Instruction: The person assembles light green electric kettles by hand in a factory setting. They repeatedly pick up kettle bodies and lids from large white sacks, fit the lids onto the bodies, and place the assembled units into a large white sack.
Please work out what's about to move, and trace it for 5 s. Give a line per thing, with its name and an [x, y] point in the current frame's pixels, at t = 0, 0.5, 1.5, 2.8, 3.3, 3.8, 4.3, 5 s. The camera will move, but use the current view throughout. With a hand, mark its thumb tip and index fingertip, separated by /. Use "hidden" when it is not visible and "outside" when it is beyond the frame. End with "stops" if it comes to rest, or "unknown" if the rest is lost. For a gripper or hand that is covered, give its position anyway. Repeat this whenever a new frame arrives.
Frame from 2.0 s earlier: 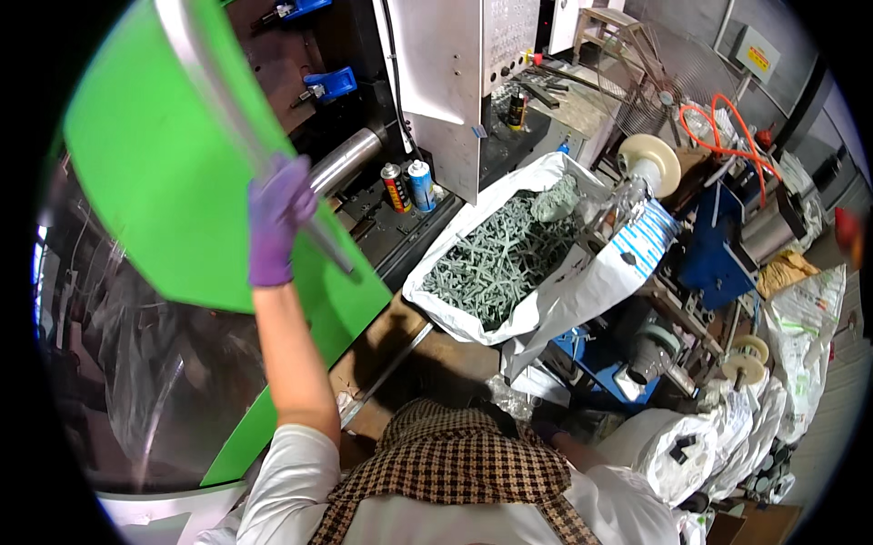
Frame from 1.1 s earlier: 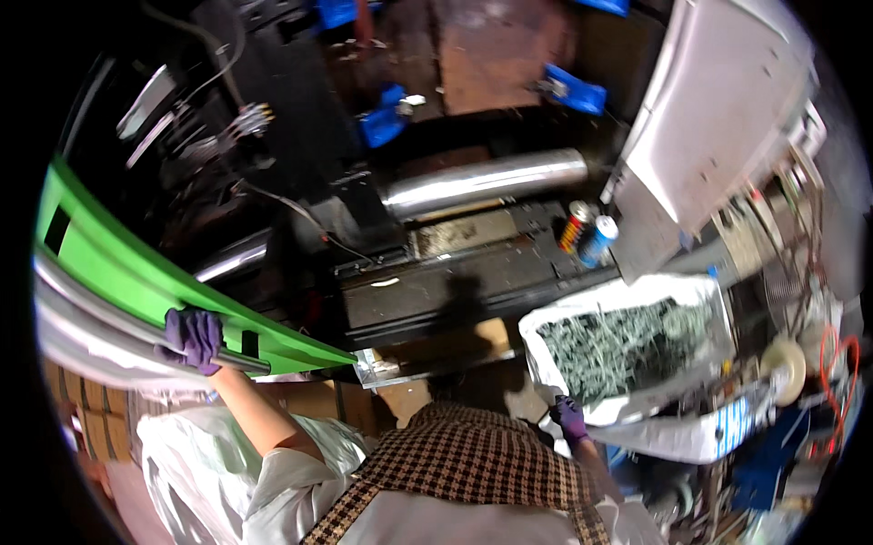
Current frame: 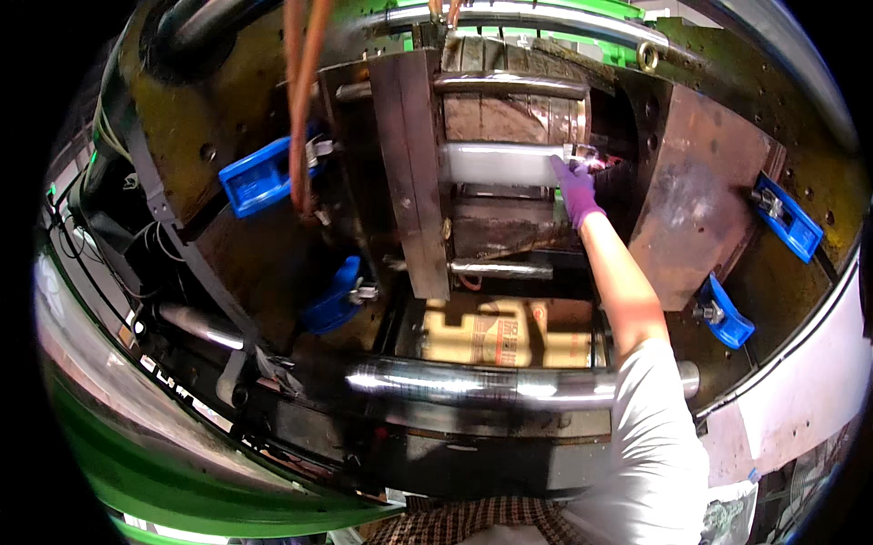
green sliding machine door: [184, 490] [188, 473] [714, 379] hidden hidden hidden [712, 421] [712, 421]
light green kettle body: [505, 165] [547, 189] hidden hidden hidden hidden hidden hidden
left hand: [223, 540]/outside outside [805, 455]/[803, 449] unknown
right hand: [555, 161]/[570, 162] [551, 206]/[560, 202] unknown

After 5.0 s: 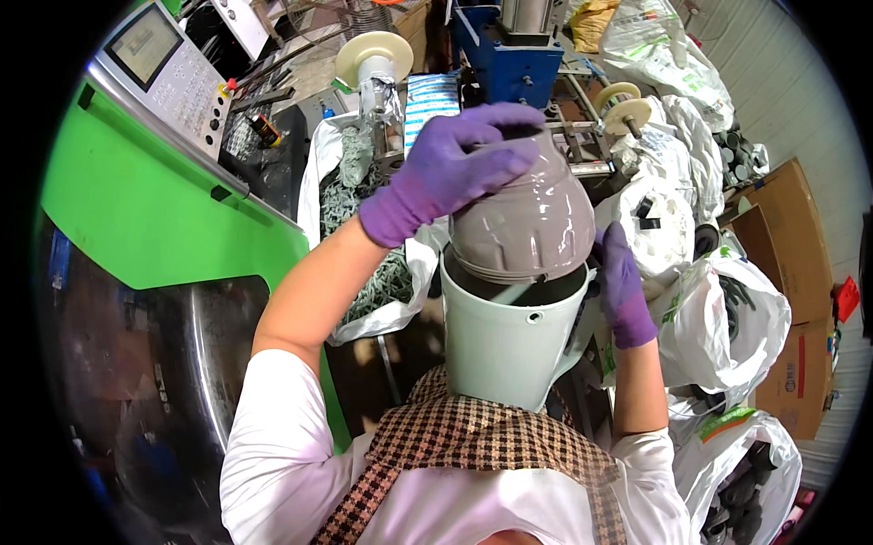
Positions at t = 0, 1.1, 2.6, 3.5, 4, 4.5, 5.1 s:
light green kettle body: [507, 334] [576, 352] [552, 329] hidden hidden hidden [588, 187]
grey domed kettle lid: [522, 211] [572, 270] [590, 360] hidden hidden hidden hidden
light green kettle with grey top and logo: hidden hidden [535, 179] [597, 300] [579, 274] [665, 312] [699, 307]
light green curved carry handle: hidden hidden hidden hidden hidden [804, 290] [772, 192]
left hand: [521, 161]/[525, 156] [648, 245]/[642, 215] [544, 216]/[542, 198] [629, 229]/[630, 207] [621, 148]/[621, 155] [711, 208]/[709, 219] [734, 222]/[721, 215]
right hand: [609, 224]/[574, 229] [638, 272]/[625, 228] [614, 367]/[620, 332] [770, 448]/[766, 441] [709, 492]/[708, 490] [758, 361]/[758, 363] [785, 256]/[803, 239]

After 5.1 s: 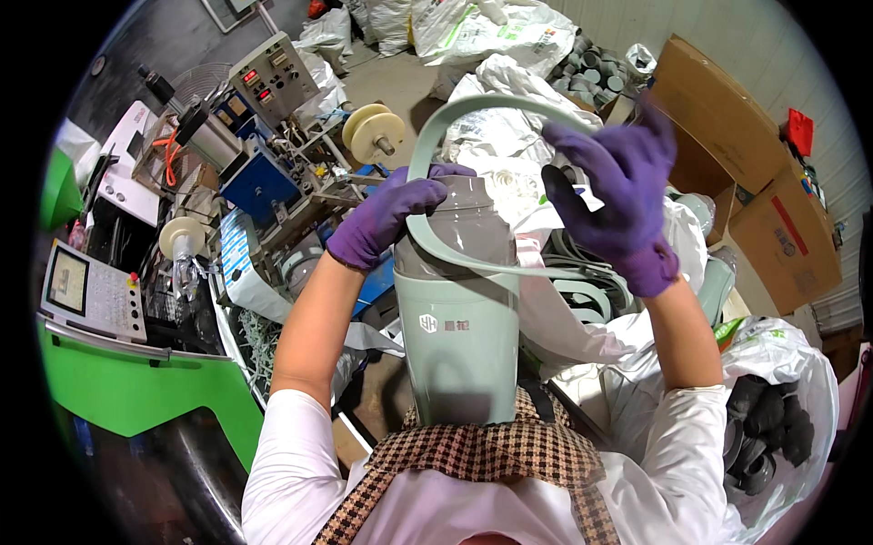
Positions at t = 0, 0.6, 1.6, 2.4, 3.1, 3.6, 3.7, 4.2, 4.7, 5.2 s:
light green kettle with grey top and logo: [460, 311] [567, 324] [281, 422] outside outside [424, 414] [410, 399] [330, 314] [297, 269] [318, 193]
light green curved carry handle: [471, 109] [475, 133] [409, 230] [475, 470] [453, 520] [428, 375] [424, 369] [315, 329] [331, 299] [380, 218]
grey round kettle base: hidden hidden hidden hidden hidden outside outside [466, 485] [438, 235] [461, 149]
left hand: [443, 190]/[463, 179] [355, 177]/[465, 171] [343, 350]/[350, 320] [633, 476]/[659, 462] [550, 431]/[569, 426] [314, 294]/[334, 281] [312, 292]/[334, 287] [247, 312]/[262, 298] [252, 300]/[266, 286] [268, 263]/[269, 248]
right hand: [544, 170]/[543, 126] [539, 173]/[530, 149] [515, 291]/[455, 262] [623, 449]/[626, 420] [640, 541]/[660, 537] unknown

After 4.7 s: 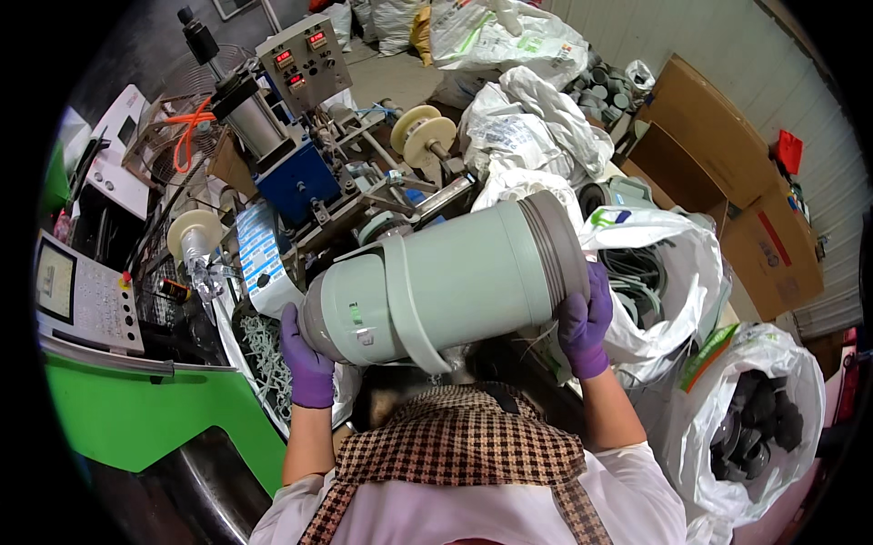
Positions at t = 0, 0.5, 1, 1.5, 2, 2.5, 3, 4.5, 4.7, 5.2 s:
light green kettle with grey top and logo: [434, 283] [466, 221] [605, 104] [575, 152] stops
light green curved carry handle: [406, 311] [466, 228] hidden hidden hidden hidden hidden hidden hidden hidden
grey round kettle base: [557, 253] [573, 181] [594, 154] [585, 163] [575, 172] stops
blue and white label strip: [262, 259] [262, 259] [262, 259] [262, 259] [259, 261] [258, 294] [271, 286] [258, 256] [253, 251] [266, 280]
left hand: [287, 307]/[303, 292] [319, 268]/[316, 250] [558, 280]/[559, 243] [276, 315]/[262, 300] [271, 281]/[269, 272] [255, 273]/[248, 256] [275, 278]/[273, 264] [222, 193]/[226, 186] [216, 190]/[228, 175] [163, 238]/[159, 219]
right hand: [568, 294]/[569, 258] [586, 206]/[575, 187] [588, 185]/[592, 175] [518, 150]/[509, 143] [292, 303]/[297, 301] [312, 359]/[318, 356] [327, 363]/[335, 352] [414, 371]/[415, 360] [396, 367]/[396, 355] [410, 388]/[408, 378]

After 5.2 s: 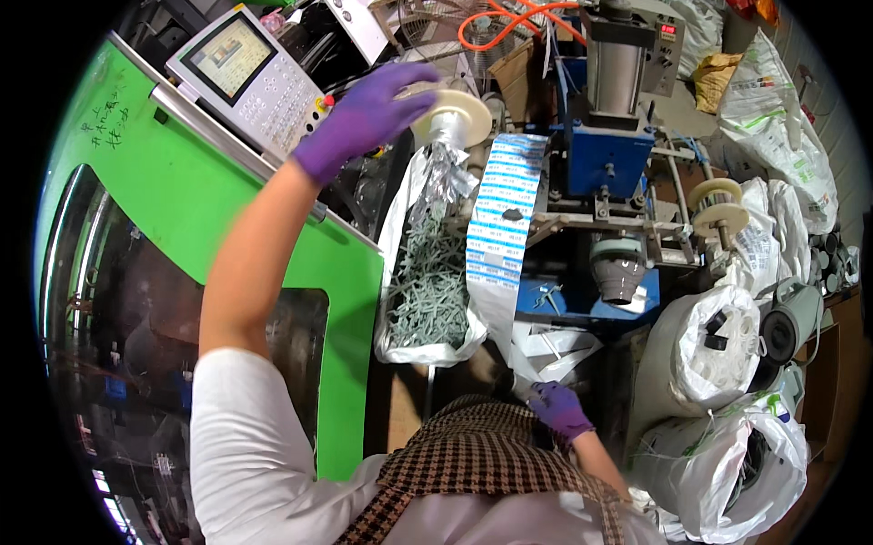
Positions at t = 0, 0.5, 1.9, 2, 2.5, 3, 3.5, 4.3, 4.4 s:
green sliding machine door: [184, 279] [194, 286] outside outside outside [261, 506] [168, 392] [218, 292] [218, 292]
light green kettle body: hidden hidden [140, 376] [140, 376] [152, 368] [163, 377] [349, 355] [463, 383] [465, 385]
left hand: [424, 96]/[427, 74] [239, 111]/[250, 112] outside outside outside [191, 518]/[198, 516] [193, 332]/[207, 328] [376, 244]/[367, 225] [414, 301]/[408, 282]
right hand: [531, 400]/[535, 389] [495, 392]/[502, 378] [295, 414]/[290, 412] [248, 405]/[240, 400] [146, 339]/[149, 326] [192, 395]/[193, 384] [407, 388]/[409, 387] [460, 428]/[463, 422] [462, 431]/[465, 425]

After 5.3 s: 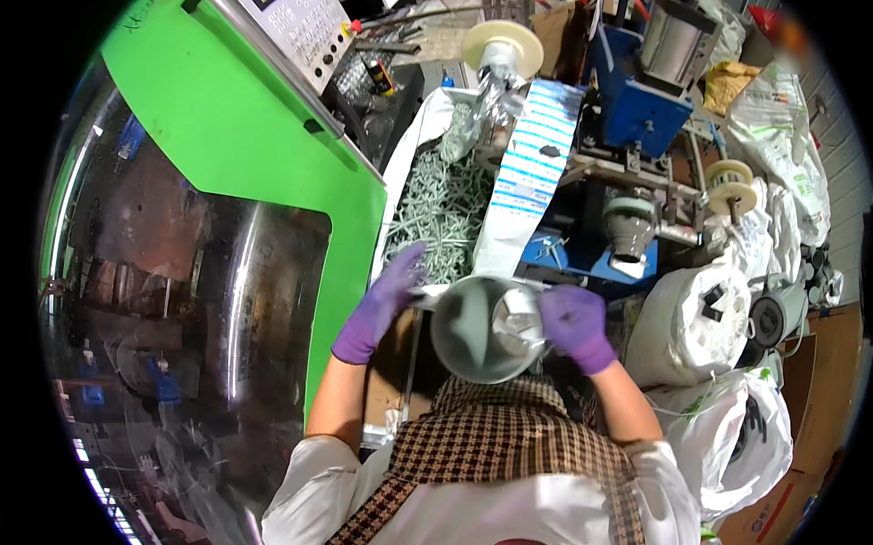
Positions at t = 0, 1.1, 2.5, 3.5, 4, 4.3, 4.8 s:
light green kettle body: [487, 328] [445, 289] [609, 473] [658, 533] [663, 392] [595, 401] [613, 450]
grey domed kettle lid: hidden hidden hidden outside [614, 421] [598, 232] [665, 349]
left hand: [426, 282]/[428, 252] [408, 347]/[389, 322] [611, 421]/[632, 417] outside [595, 413]/[600, 389] [609, 170]/[614, 110] [720, 309]/[710, 282]
right hand: [541, 307]/[545, 311] [552, 207]/[557, 195] [564, 464]/[612, 435] [650, 526]/[664, 523] [626, 418]/[654, 390] [688, 350]/[676, 325] [685, 400]/[688, 358]

